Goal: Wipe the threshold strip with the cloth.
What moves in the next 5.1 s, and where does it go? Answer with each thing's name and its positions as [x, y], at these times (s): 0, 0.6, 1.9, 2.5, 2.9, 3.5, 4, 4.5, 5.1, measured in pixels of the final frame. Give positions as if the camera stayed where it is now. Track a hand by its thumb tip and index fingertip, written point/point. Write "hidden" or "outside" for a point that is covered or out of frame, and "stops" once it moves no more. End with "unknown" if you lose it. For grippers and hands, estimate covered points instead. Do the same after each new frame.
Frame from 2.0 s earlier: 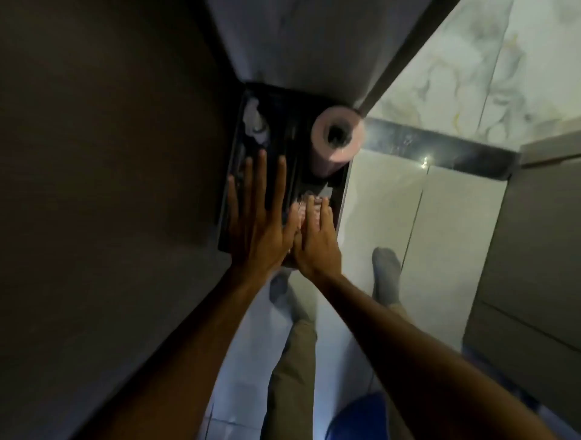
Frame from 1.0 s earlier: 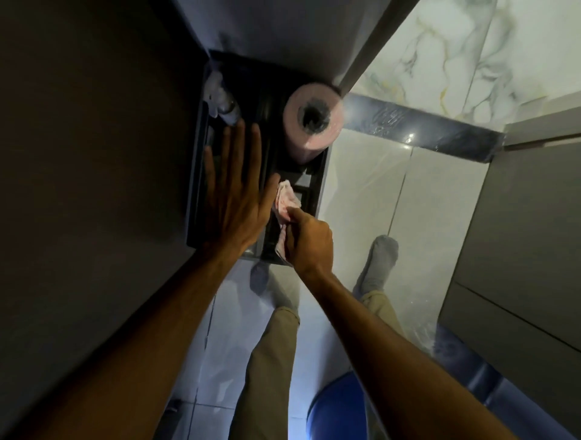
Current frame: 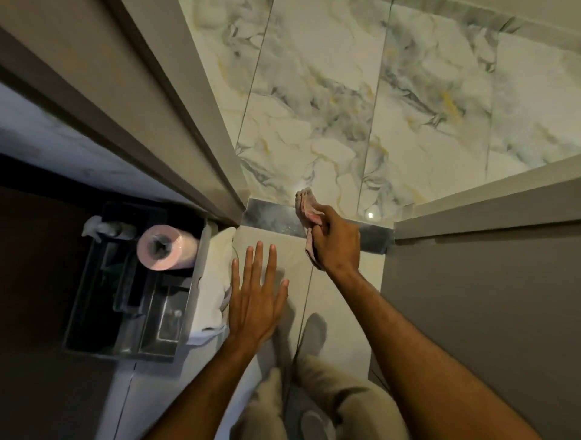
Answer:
pink and white cloth: [310, 220] [271, 216] [268, 206] [266, 221] [284, 212] [276, 226] [258, 223] [285, 224] [342, 247]
left hand: [283, 278]/[267, 249] [266, 253]/[256, 238] [262, 250]/[250, 236] [264, 250]/[251, 237] [268, 251]/[256, 236] [276, 252]/[262, 236] [264, 254]/[254, 241] [265, 255]/[254, 240] [300, 256]/[296, 240]
right hand: [318, 220]/[319, 204] [268, 222]/[271, 216] [259, 213]/[265, 197] [267, 235]/[268, 218] [277, 222]/[282, 207] [278, 238]/[277, 222] [257, 234]/[254, 219] [288, 236]/[289, 222] [336, 253]/[348, 240]

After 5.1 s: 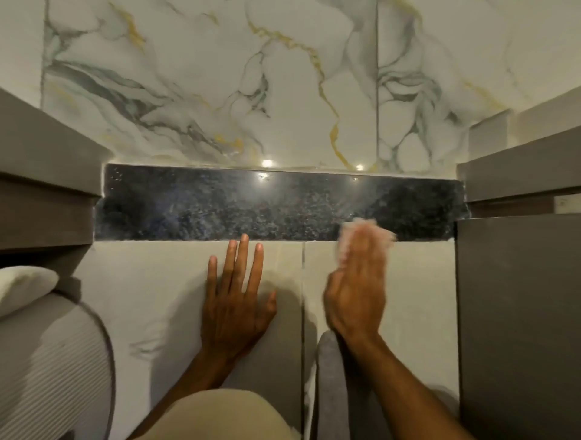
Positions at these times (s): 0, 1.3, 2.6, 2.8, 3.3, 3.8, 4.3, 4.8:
pink and white cloth: [363, 243] [356, 225] [291, 176] [218, 203] [147, 224] [156, 229] [205, 239] hidden
left hand: [269, 286]/[252, 246] [293, 282]/[276, 240] [212, 290]/[189, 256] [193, 298]/[166, 267] [167, 311]/[134, 284] [167, 310]/[134, 283] [164, 356]/[122, 308] unknown
right hand: [353, 259]/[376, 225] [345, 246]/[354, 213] [257, 191]/[271, 153] [224, 236]/[217, 196] [151, 259]/[131, 220] [163, 266]/[149, 229] [201, 255]/[207, 221] unknown

